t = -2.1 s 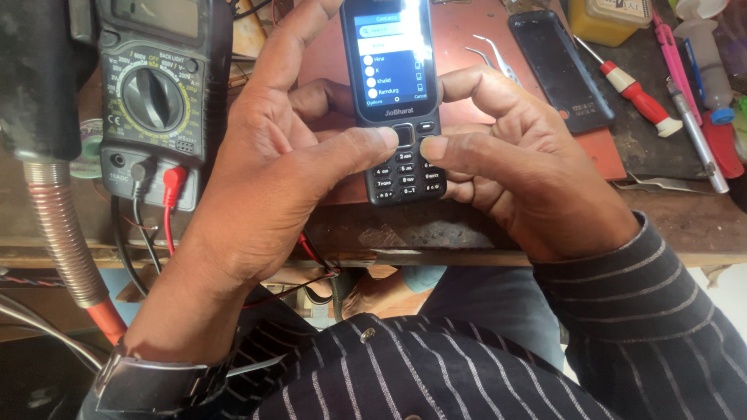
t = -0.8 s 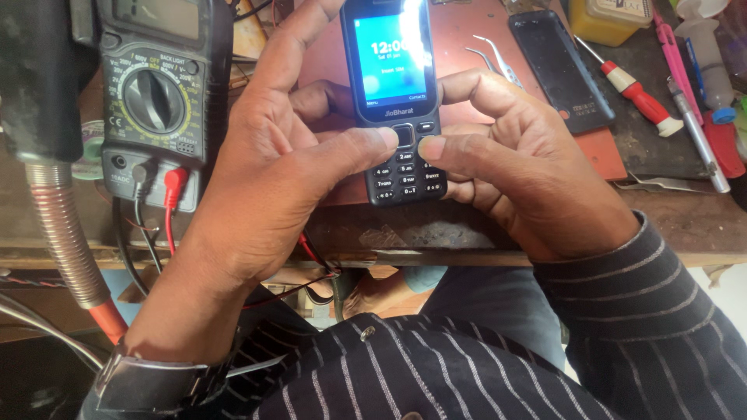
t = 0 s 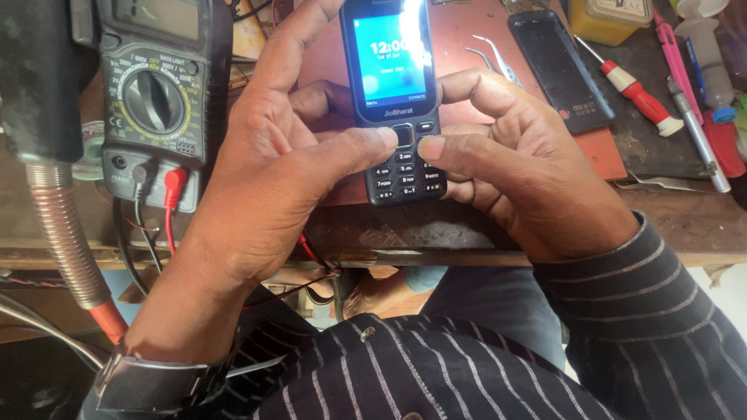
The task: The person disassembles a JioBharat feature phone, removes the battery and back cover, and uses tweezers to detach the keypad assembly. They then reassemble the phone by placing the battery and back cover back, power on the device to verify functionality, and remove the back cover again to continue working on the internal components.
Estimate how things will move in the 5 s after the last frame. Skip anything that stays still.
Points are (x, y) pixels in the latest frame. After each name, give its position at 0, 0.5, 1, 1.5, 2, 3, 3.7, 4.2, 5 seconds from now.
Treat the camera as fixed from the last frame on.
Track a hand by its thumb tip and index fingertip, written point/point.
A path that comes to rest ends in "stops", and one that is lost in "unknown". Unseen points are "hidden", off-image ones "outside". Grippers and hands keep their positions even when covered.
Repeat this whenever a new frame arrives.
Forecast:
JioBharat feature phone: (394, 99) (395, 99) (395, 97) (379, 90) (388, 89) (406, 92) (377, 88) stops
black phone battery: hidden hidden hidden (388, 103) (393, 105) (413, 126) (592, 27) (563, 59) (552, 64)
left hand: (385, 146)/outside (386, 144)/outside (383, 142)/outside (283, 7)/(417, 27) (335, 23)/(423, 47) (363, 52)/(435, 71) (308, 24)/(406, 15) (305, 24)/(414, 22) (305, 25)/(412, 18)
right hand: (433, 147)/(426, 102) (432, 147)/(426, 103) (427, 147)/(425, 98) (371, 209)/(390, 59) (383, 212)/(426, 46) (398, 211)/(461, 66) (623, 32)/(636, 28) (577, 83)/(606, 74) (582, 102)/(591, 92)

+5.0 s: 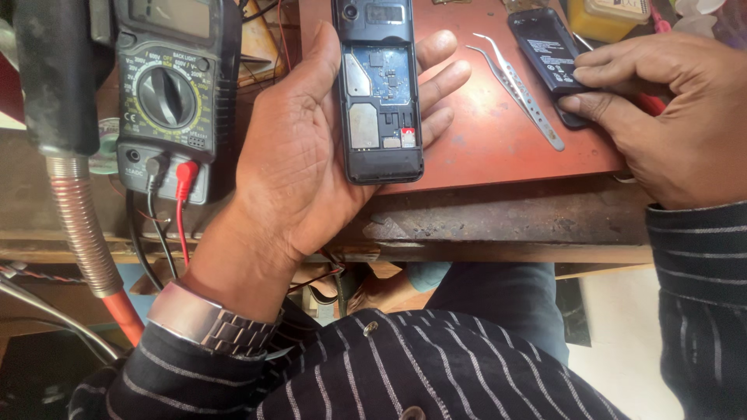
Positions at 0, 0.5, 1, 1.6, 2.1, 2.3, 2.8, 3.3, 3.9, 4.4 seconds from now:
JioBharat feature phone: (381, 89) (380, 89) (382, 90) (390, 81) (390, 82) (390, 78) (381, 73) (389, 74) (375, 73) (378, 76)
left hand: (310, 25)/(414, 18) (310, 25)/(417, 19) (313, 25)/(418, 21) (352, 2)/outside (358, 17)/outside (358, 40)/outside (325, 38)/outside (326, 28)/outside (359, 27)/outside (400, 25)/outside
right hand: (584, 101)/(593, 90) (584, 99)/(586, 88) (580, 92)/(580, 88) (447, 150)/(434, 104) (449, 146)/(425, 113) (433, 167)/(410, 121) (402, 163)/(412, 76) (410, 147)/(420, 56) (437, 148)/(417, 112) (459, 120)/(426, 91)

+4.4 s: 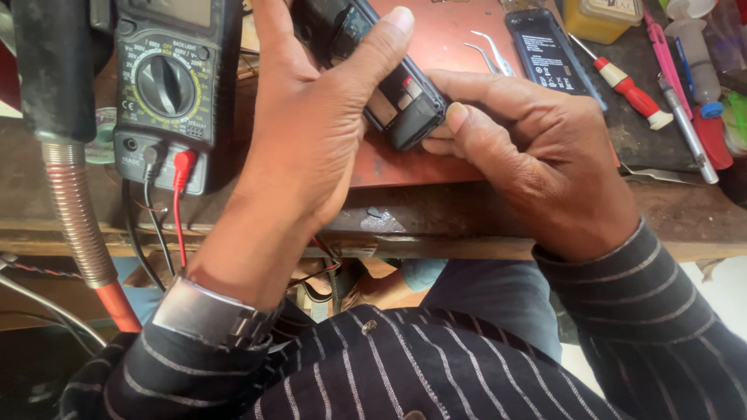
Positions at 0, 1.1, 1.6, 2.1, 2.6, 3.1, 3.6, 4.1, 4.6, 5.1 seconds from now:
JioBharat feature phone: (376, 72) (395, 78) (407, 91) (406, 95) (369, 84) (360, 91) stops
curved metal tweezers: (496, 58) (496, 58) (496, 58) (496, 58) (496, 58) (514, 51) (490, 112) (490, 115) (501, 116) (512, 132)
left hand: (399, 21)/outside (431, 41)/outside (427, 42)/outside (430, 53)/outside (390, 47)/outside (375, 77)/(331, 20) (372, 72)/(328, 20) (384, 72)/(336, 26) stops
right hand: (455, 117)/(423, 89) (454, 128)/(428, 90) (456, 111)/(426, 85) (448, 117)/(435, 86) (539, 46)/(546, 28) (512, 69)/(532, 67) (463, 126)/(450, 92) (468, 129)/(449, 94) (474, 125)/(460, 93) (489, 144)/(468, 108)

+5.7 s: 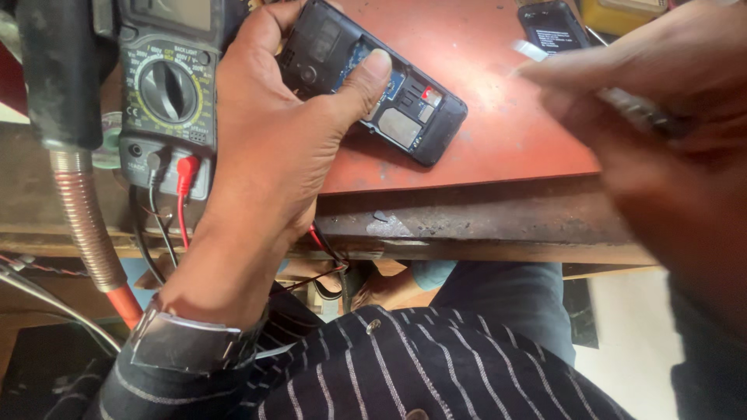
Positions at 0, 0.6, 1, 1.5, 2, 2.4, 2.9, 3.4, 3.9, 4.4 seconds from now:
JioBharat feature phone: (373, 82) (399, 95) (406, 100) (387, 83) (408, 94) (397, 93) (399, 102) (406, 106) (404, 104) (398, 100)
curved metal tweezers: (589, 84) (448, 60) (448, 61) (512, 27) (502, 111) (537, 143) (518, 132) (539, 108) (461, 128) (499, 111)
left hand: (381, 65)/(341, 13) (415, 77)/(380, 25) (425, 91)/(395, 16) (389, 61)/(358, 15) (364, 30)/(361, 2) (407, 143)/(352, 35) (401, 147)/(362, 76) (411, 148)/(380, 70) (402, 148)/(372, 75) (403, 141)/(363, 72)
right hand: (536, 84)/(518, 61) (451, 73)/(438, 36) (470, 84)/(444, 56) (521, 31)/(508, 31) (497, 133)/(486, 87) (523, 148)/(509, 117) (486, 138)/(483, 116) (512, 122)/(498, 111) (519, 161)/(473, 125) (517, 132)/(506, 103)

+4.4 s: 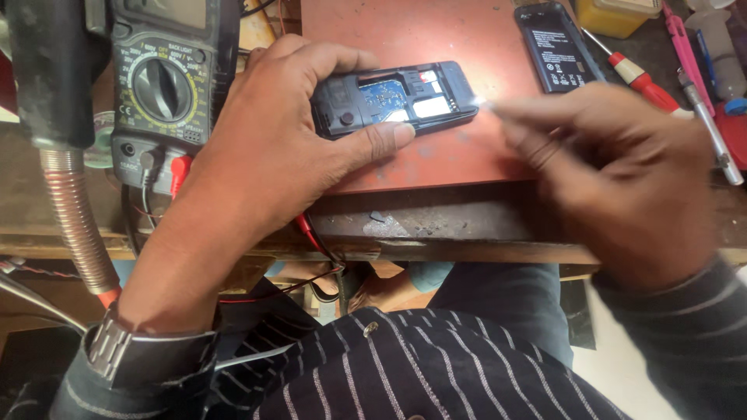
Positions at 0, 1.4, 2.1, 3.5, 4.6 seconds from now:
JioBharat feature phone: (394, 100) (414, 117) (412, 119) (383, 83) (361, 41)
curved metal tweezers: (496, 111) (568, 79) hidden hidden (567, 38)
black plastic inner phone frame: hidden (498, 90) (627, 61) (605, 83) (428, 125)
left hand: (400, 141)/(359, 73) (421, 156)/outside (407, 167)/(384, 13) (377, 121)/(350, 11) (441, 160)/(433, 87)
right hand: (514, 132)/(502, 104) (527, 171)/(529, 122) (713, 5)/(594, 33) (682, 54)/(586, 93) (592, 56)/(566, 34)

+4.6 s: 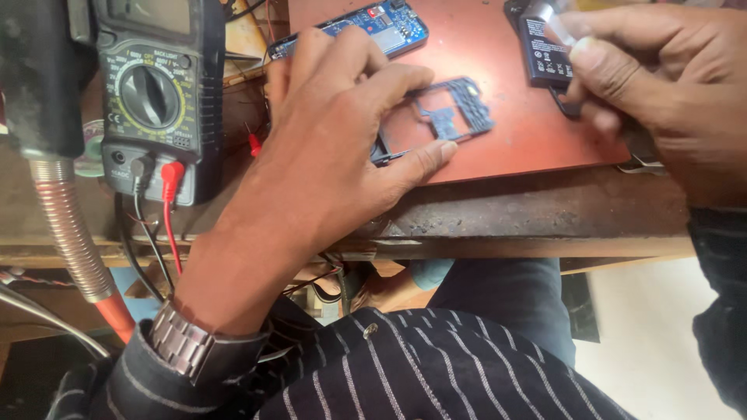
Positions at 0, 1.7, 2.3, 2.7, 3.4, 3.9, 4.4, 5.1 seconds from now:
curved metal tweezers: (560, 30) (563, 39) (530, 33) (531, 33) (529, 34) (527, 33) (524, 35) (541, 27)
left hand: (437, 157)/(425, 84) (450, 160)/(401, 116) unknown
right hand: (586, 47)/(560, 26) (503, 60)/(513, 44) (487, 51)/(499, 47) (490, 50)/(502, 45) (486, 51)/(494, 46) (486, 52)/(494, 46) (483, 48)/(490, 46) (496, 39)/(503, 38)

